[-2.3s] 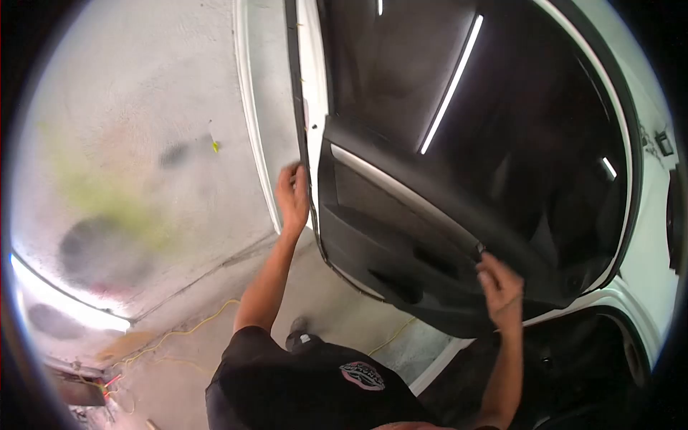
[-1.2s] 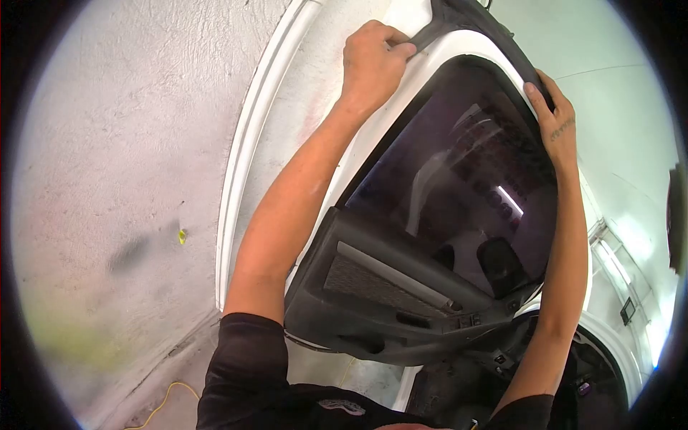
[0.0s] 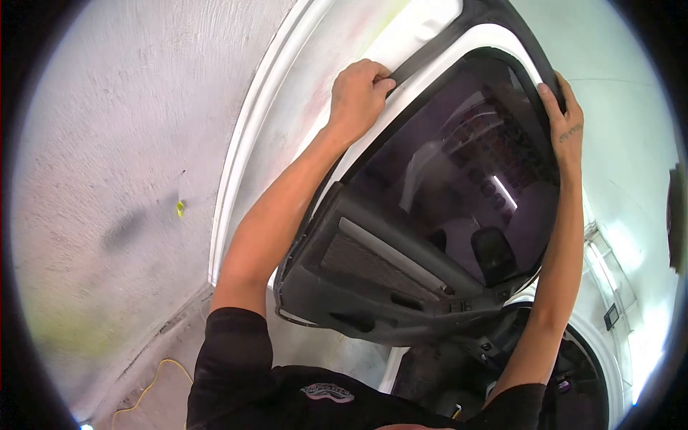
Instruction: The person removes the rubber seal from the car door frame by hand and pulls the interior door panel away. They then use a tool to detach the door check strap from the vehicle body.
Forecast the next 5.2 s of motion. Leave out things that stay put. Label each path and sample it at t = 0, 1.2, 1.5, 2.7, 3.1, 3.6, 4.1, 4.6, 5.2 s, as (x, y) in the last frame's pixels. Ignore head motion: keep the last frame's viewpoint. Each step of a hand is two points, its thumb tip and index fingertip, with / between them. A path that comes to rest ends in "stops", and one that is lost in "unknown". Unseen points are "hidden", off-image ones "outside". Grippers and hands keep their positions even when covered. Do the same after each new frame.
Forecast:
white car door with dark gray inner panel: (389, 267) (381, 258) (377, 258) (374, 261) (374, 260) (368, 264) stops
black rubber door seal: (326, 177) (358, 124) (354, 128) (327, 164) (330, 163) (306, 192) (306, 192) (313, 186) (306, 196)
left hand: (394, 84)/(388, 77) (355, 128)/(351, 121) (354, 129)/(351, 124) (325, 166)/(322, 162) (330, 166)/(328, 164) (305, 198)/(305, 190) (299, 203)/(296, 199) (307, 198)/(304, 196) (290, 211)/(289, 209)
right hand: (542, 85)/(550, 77) (537, 84)/(554, 77) (537, 83)/(553, 78) (533, 83)/(550, 77) (533, 83)/(544, 74) (524, 82)/(543, 75) (535, 87)/(541, 82) (527, 78)/(536, 79) (529, 76)/(537, 76)

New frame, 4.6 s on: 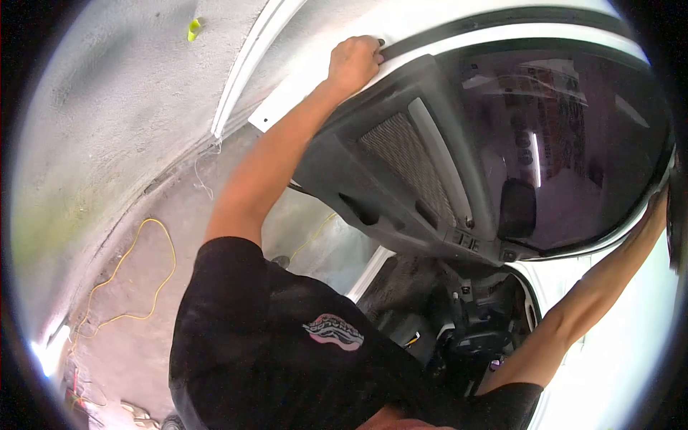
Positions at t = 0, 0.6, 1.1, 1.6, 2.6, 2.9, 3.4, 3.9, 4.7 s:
white car door with dark gray inner panel: (430, 170) (431, 171) (429, 170) (428, 170) (428, 171) (438, 170) (451, 173) (447, 179) (417, 169)
black rubber door seal: (396, 49) (386, 56) (380, 56) (375, 60) (365, 67) (366, 69) (373, 70) (376, 72) (306, 73)
left hand: (382, 59)/(377, 55) (352, 67)/(350, 63) (352, 68)/(351, 65) unknown

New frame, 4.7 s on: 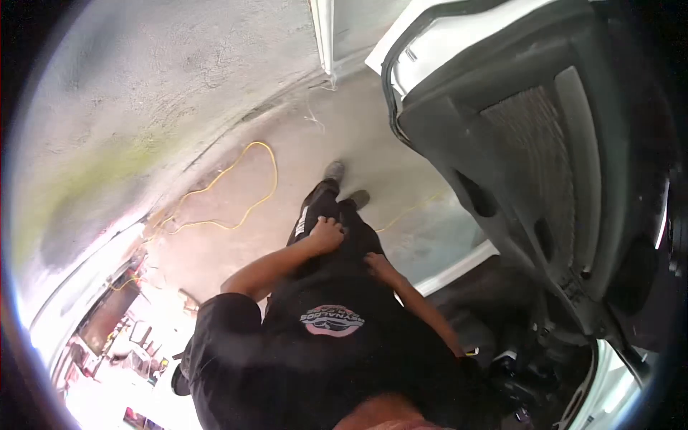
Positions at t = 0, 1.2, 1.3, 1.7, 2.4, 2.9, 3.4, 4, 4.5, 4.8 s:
white car door with dark gray inner panel: (554, 172) (566, 135) (569, 148) (573, 159) (577, 173) (572, 170) (574, 173) (542, 163) (530, 164) (520, 161)
black rubber door seal: (430, 15) (396, 27) (402, 19) outside (484, 4) (492, 1) outside (473, 9) stops
left hand: (334, 241)/(334, 235) (399, 65)/(394, 42) (401, 61)/(396, 37) (396, 40)/(398, 27) (407, 37)/(410, 23) (417, 26)/(424, 19) (416, 28)/(420, 19) (403, 47)/(409, 33) (398, 44)/(402, 37) (401, 44)/(403, 38)
right hand: (370, 266)/(369, 257) (460, 185)/(466, 186) (460, 186)/(467, 188) (454, 189)/(460, 193) (457, 186)/(462, 191) (459, 185)/(461, 191) (460, 186)/(472, 189) (455, 184)/(458, 187) stops

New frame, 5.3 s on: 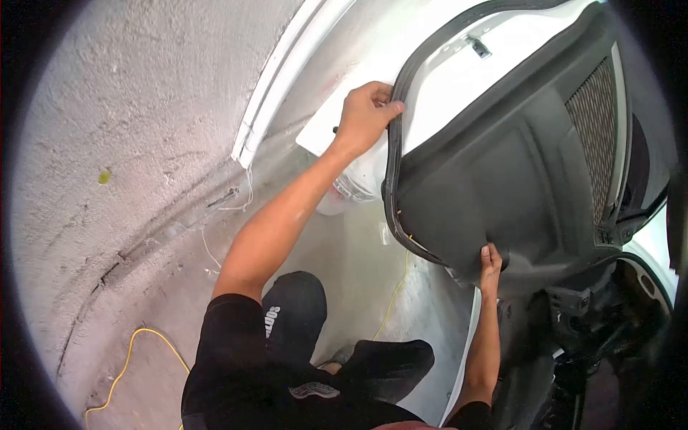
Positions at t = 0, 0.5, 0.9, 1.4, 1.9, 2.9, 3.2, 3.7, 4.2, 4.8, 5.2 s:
white car door with dark gray inner panel: (586, 145) (554, 184) (554, 184) (554, 184) (566, 143) (555, 147) (553, 159) (540, 164) (531, 165) (524, 169) (519, 171)
black rubber door seal: (414, 62) (385, 146) (360, 120) (394, 85) (402, 76) (397, 107) (393, 117) (386, 148) (382, 153) stops
left hand: (399, 104)/(395, 94) (403, 131)/(389, 110) (382, 145)/(373, 130) (400, 104)/(390, 95) (396, 96)/(390, 93) (384, 144)/(380, 139) (387, 141)/(385, 138) (373, 187)/(370, 182) (367, 184)/(365, 180) (365, 186)/(361, 184) (365, 181)/(362, 178)
right hand: (485, 247)/(481, 253) (412, 269)/(421, 256) (455, 270)/(449, 263) (476, 246)/(482, 239) (486, 231)/(487, 230) (484, 232)/(485, 230) stops

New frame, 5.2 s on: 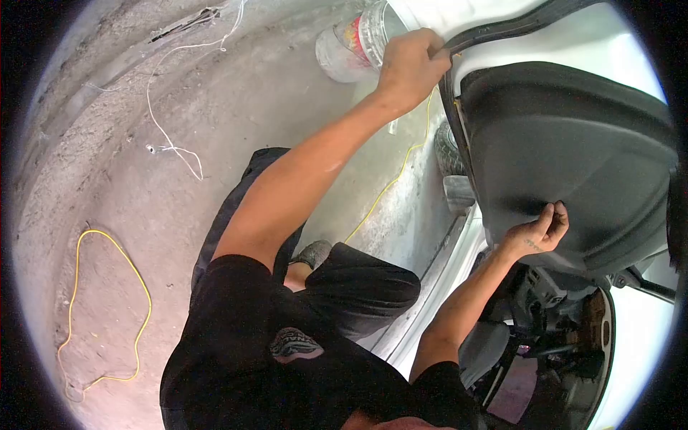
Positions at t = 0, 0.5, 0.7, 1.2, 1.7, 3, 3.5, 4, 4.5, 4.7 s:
white car door with dark gray inner panel: (626, 183) (621, 187) (621, 187) (615, 181) (615, 173) (545, 178) (588, 202) (597, 212) (600, 226) (601, 226)
black rubber door seal: (478, 34) (481, 34) (485, 31) (466, 46) (457, 59) outside outside outside (476, 203) (475, 204)
left hand: (447, 56)/(439, 50) (451, 57)/(445, 52) (454, 56)/(449, 52) (449, 106)/(445, 103) (442, 99)/(436, 99) (540, 231)/(550, 235) (533, 232)/(537, 228) (522, 224)/(530, 212) (517, 228)/(526, 219) (519, 226)/(528, 219)
right hand: (552, 208)/(558, 205) (551, 208)/(558, 205) (550, 206)/(558, 202) (549, 208)/(557, 203) (548, 207)/(556, 202) (550, 220)/(557, 214) (455, 209)/(456, 200) (477, 223)/(477, 218) (483, 211)/(481, 208) (482, 209)/(480, 204)

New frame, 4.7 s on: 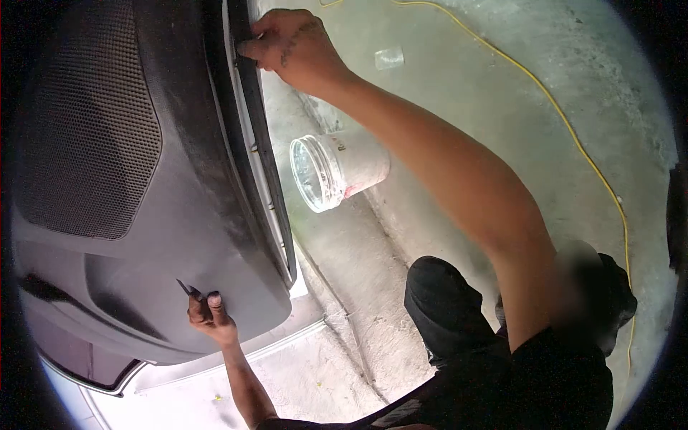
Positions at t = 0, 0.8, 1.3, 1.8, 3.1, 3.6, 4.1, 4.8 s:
white car door with dark gray inner panel: (91, 279) (87, 286) (79, 287) (90, 287) (135, 300) (143, 308) (160, 295) (126, 273)
black rubber door seal: (269, 167) (278, 214) (285, 226) (287, 245) (291, 270) (293, 273) hidden hidden
left hand: (212, 294)/(213, 299) (212, 293)/(213, 303) (212, 292)/(213, 303) (213, 292)/(214, 300) (205, 287)/(207, 288) (208, 287)/(203, 283) (206, 295)/(204, 300) (266, 416)/(262, 398)
right hand: (245, 49)/(254, 39) (256, 138)/(263, 132) (265, 157)/(268, 157) (275, 211)/(280, 211) (292, 263)/(292, 260) (291, 268)/(293, 271) (394, 260)/(402, 262) unknown

